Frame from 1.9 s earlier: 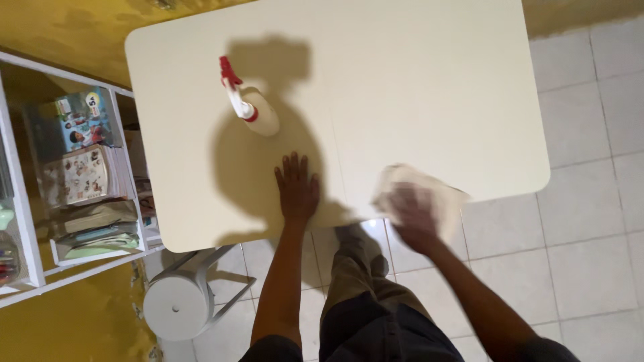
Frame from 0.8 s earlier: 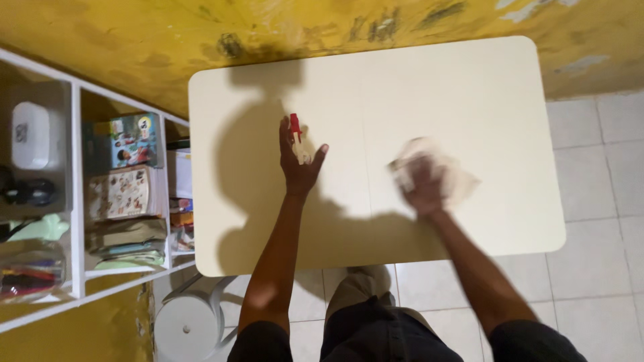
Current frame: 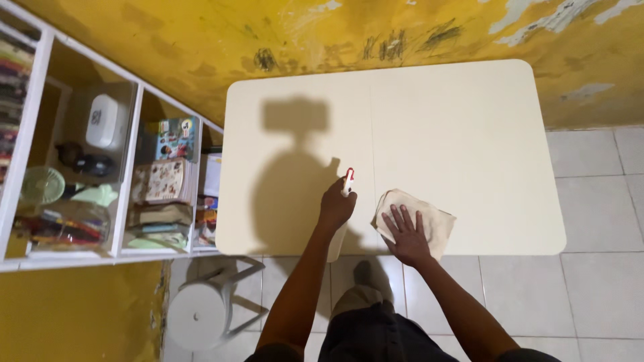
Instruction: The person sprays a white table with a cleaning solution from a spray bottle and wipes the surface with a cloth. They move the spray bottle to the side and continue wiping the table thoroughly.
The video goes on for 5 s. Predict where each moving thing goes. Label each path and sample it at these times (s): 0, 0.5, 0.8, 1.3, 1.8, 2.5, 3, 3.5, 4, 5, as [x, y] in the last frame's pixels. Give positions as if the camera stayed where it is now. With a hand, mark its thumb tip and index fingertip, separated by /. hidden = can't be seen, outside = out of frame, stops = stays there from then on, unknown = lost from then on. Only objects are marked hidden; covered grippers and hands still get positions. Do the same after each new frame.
white spray bottle with red nozzle: [345, 196] [334, 221] [320, 236] [284, 176] [259, 151] [246, 217] [333, 153] [427, 140] [422, 146] [403, 145]
beige folded cloth: [415, 223] [443, 231] [440, 230] [379, 214] [378, 216] [376, 222] [361, 230] [364, 221] [373, 226] [272, 227]
left hand: [352, 193]/[347, 179] [338, 217]/[334, 210] [322, 231]/[319, 225] [282, 171]/[281, 165] [259, 146]/[260, 145] [249, 209]/[249, 199] [341, 146]/[341, 132] [442, 129]/[439, 116] [416, 155]/[400, 125] [208, 207]/[206, 197]
right hand: [387, 237]/[388, 211] [410, 239]/[413, 217] [405, 234]/[410, 212] [349, 217]/[358, 196] [347, 222]/[358, 200] [345, 225]/[357, 203] [330, 235]/[341, 213] [331, 232]/[339, 212] [336, 242]/[343, 218] [260, 243]/[260, 220]

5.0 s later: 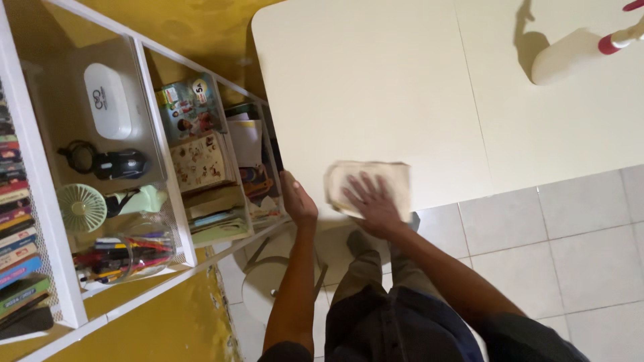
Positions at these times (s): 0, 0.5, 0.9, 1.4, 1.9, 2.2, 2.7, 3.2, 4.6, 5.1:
beige folded cloth: [369, 189] [367, 163] [494, 165] [405, 192] [349, 190] [483, 162] [404, 187] [352, 190] [362, 198] [371, 144]
left hand: [295, 184]/[285, 172] [270, 182]/[289, 164] [282, 193]/[302, 181] [279, 197]/[302, 185] [283, 189]/[294, 175] [296, 172]/[283, 164] [291, 173]/[293, 158] [283, 173]/[287, 156] [283, 174]/[290, 157] [291, 172]/[285, 159]
right hand: [359, 210]/[352, 184] [348, 187]/[351, 157] [448, 175]/[461, 148] [390, 210]/[384, 187] [343, 219]/[333, 190] [440, 171]/[454, 145] [391, 208]/[383, 185] [349, 220]/[333, 194] [348, 224]/[338, 197] [345, 169]/[352, 136]

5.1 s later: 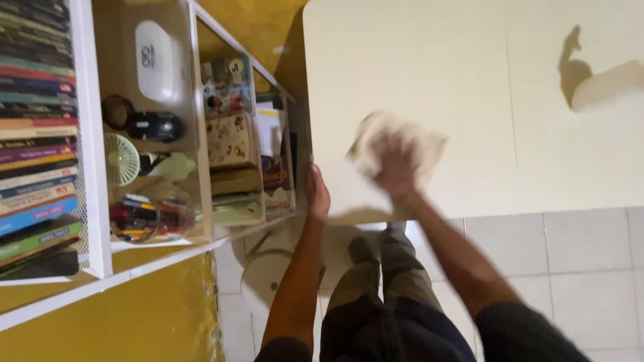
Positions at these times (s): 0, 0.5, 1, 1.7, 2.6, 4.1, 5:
beige folded cloth: [397, 151] [377, 181] [375, 132] [392, 127] [429, 182] [409, 156] [433, 163]
left hand: [318, 166]/[312, 154] [418, 202]/[387, 162] [413, 151]/[390, 119] [430, 144]/[406, 112] [460, 201]/[447, 163] [440, 160]/[418, 129] [470, 185]/[451, 150]
right hand: [368, 173]/[379, 141] [492, 162]/[505, 144] [500, 152]/[521, 133] [514, 155]/[520, 136] [519, 153]/[522, 134] [534, 159]/[536, 137] [563, 155]/[565, 134]

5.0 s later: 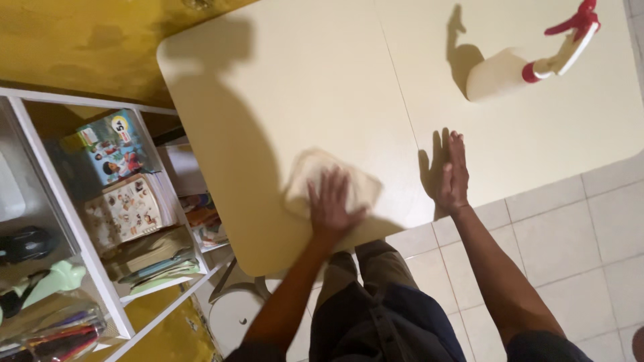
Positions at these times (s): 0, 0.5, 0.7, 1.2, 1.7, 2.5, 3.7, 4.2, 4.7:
beige folded cloth: [331, 189] [381, 191] [320, 178] [329, 97] [230, 94] [227, 81] [258, 141] [312, 77] [194, 70]
left hand: [371, 204]/[347, 171] [411, 229]/[396, 191] [345, 191]/[314, 160] [372, 132]/[339, 93] [282, 93]/[239, 75] [277, 97]/[237, 71] [277, 148]/[241, 133] [345, 107]/[323, 59] [238, 61]/[189, 47]
right hand: [447, 163]/[450, 136] [445, 167]/[447, 141] [436, 168]/[438, 142] [427, 160]/[428, 136] [425, 159]/[429, 136] [418, 164]/[431, 141] stops

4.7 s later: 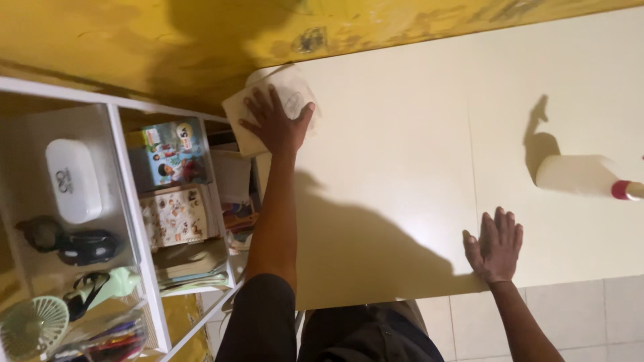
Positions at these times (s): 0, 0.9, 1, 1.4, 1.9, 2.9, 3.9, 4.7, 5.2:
beige folded cloth: [272, 109] [440, 86] [443, 87] [446, 75] [431, 77] [436, 77] [366, 108] [265, 141] [446, 146]
left hand: [316, 108]/[271, 86] [456, 98]/[440, 59] [453, 111]/[437, 62] [451, 111]/[452, 67] [431, 93]/[445, 70] [438, 100]/[452, 74] [373, 128]/[384, 104] [287, 152]/[280, 126] [441, 172]/[458, 146]
right hand: [470, 237]/[487, 215] [467, 242]/[486, 221] [468, 241]/[488, 219] [470, 238]/[489, 218] [469, 240]/[487, 219] [476, 241]/[496, 219] [461, 208]/[479, 187] [461, 181]/[476, 158] [479, 191]/[479, 166]

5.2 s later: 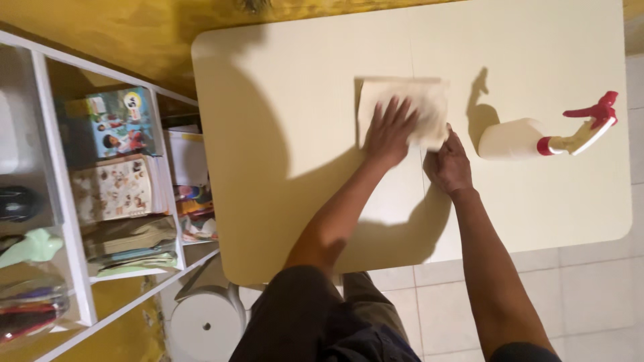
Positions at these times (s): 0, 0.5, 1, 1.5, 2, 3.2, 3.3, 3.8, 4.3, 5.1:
beige folded cloth: [402, 114] [259, 107] [358, 166] [375, 104] [248, 81] [404, 45] [373, 45] [233, 97] [379, 63] [372, 69]
left hand: [397, 139]/[413, 113] [312, 127]/[317, 98] [364, 181]/[364, 157] [373, 130]/[382, 104] [288, 97]/[290, 71] [396, 71]/[414, 46] [369, 70]/[386, 46] [263, 119]/[251, 87] [372, 90]/[390, 67] [366, 95]/[383, 73]
right hand: [432, 158]/[433, 133] [441, 146]/[441, 127] [442, 146]/[442, 124] [444, 143]/[445, 124] [446, 142]/[446, 122] [445, 152]/[446, 132] [444, 152]/[444, 131] [438, 144]/[439, 125] [444, 145]/[444, 125] [444, 148]/[446, 126]

